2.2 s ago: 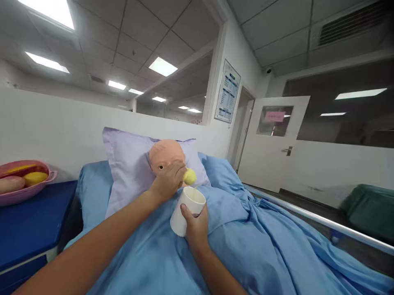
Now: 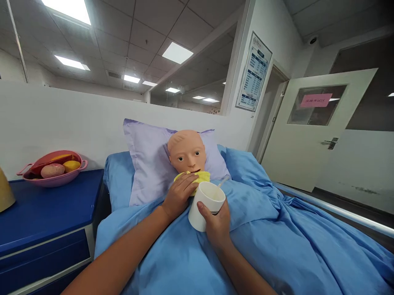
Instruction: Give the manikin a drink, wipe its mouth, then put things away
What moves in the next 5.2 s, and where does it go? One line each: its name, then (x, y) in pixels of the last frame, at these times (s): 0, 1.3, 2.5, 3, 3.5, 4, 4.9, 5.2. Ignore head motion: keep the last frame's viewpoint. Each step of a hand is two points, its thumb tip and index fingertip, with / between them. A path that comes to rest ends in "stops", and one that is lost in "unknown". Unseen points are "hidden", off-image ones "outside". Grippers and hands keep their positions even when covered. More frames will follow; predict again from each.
yellow cloth: (195, 179) (195, 182) (177, 195) stops
left hand: (194, 189)/(201, 185) (191, 193)/(197, 185) (170, 200)/(173, 193) stops
right hand: (198, 200)/(208, 190) (195, 200)/(205, 190) (198, 200)/(197, 196) (199, 196)/(198, 195) (204, 193)/(201, 193) (205, 193)/(202, 194) (198, 196)/(198, 194) (200, 195)/(200, 192)

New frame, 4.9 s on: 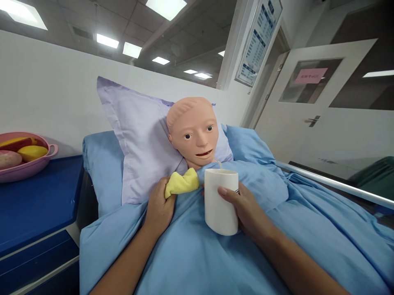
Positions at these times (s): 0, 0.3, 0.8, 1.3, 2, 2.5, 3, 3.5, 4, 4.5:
white cup with straw: (222, 202) (225, 199) (223, 201) (224, 199) (227, 197) (241, 194) (240, 196) (238, 197) (234, 195) (235, 198)
yellow cloth: (182, 183) (182, 182) (182, 182) (182, 182) (182, 182) (231, 150) (215, 161) (215, 156) (221, 150) (219, 166)
left hand: (172, 189)/(176, 181) (173, 189)/(176, 181) (173, 189)/(176, 181) (173, 189)/(176, 180) (173, 188)/(176, 181) (216, 158)/(236, 148) (220, 175)/(228, 167) (220, 172)/(227, 166) (226, 162)/(232, 159) (209, 171)/(228, 164)
right hand: (216, 185)/(210, 180) (218, 184)/(213, 178) (215, 188)/(213, 179) (218, 183)/(214, 178) (224, 182)/(218, 175) (244, 179)/(237, 171) (242, 179)/(236, 171) (238, 180)/(234, 172) (234, 180)/(232, 169) (236, 183)/(232, 170)

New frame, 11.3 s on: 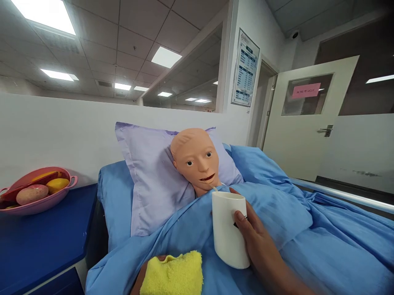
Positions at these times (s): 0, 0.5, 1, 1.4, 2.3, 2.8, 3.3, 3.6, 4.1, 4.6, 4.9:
white cup with straw: (231, 229) (238, 235) (250, 235) (247, 234) (242, 236) (245, 238) (242, 238) (243, 237) (196, 225) (161, 216) (55, 226)
yellow cloth: (173, 275) (178, 227) (220, 187) (225, 196) (223, 182) (220, 183) (218, 191) (222, 179) (199, 208) (26, 240) (7, 249)
left hand: (170, 250)/(165, 242) (170, 227)/(171, 213) (224, 193)/(230, 188) (214, 195)/(232, 188) (220, 187)/(234, 179) (207, 188)/(225, 177) (210, 202)/(223, 192) (217, 189)/(232, 180) (190, 217)/(203, 208) (2, 259)/(35, 234) outside/(13, 245)
right hand: (233, 204)/(230, 192) (237, 219)/(232, 208) (253, 213)/(244, 205) (249, 215)/(241, 205) (243, 214)/(235, 200) (241, 215)/(231, 202) stops

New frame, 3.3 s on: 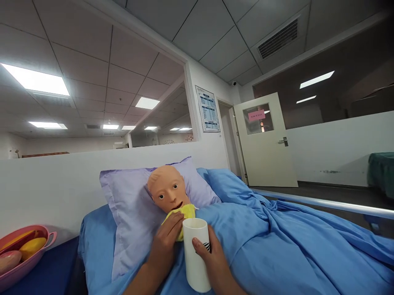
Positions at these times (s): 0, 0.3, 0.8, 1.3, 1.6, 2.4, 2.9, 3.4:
white cup with straw: (198, 254) (198, 253) (166, 253) (140, 253) (32, 293) (24, 285) (26, 285) (28, 284)
yellow cloth: (183, 217) (182, 207) (166, 236) outside outside outside outside outside
left hand: (178, 229)/(185, 218) (180, 216)/(187, 207) (159, 245)/(168, 235) outside outside outside outside outside

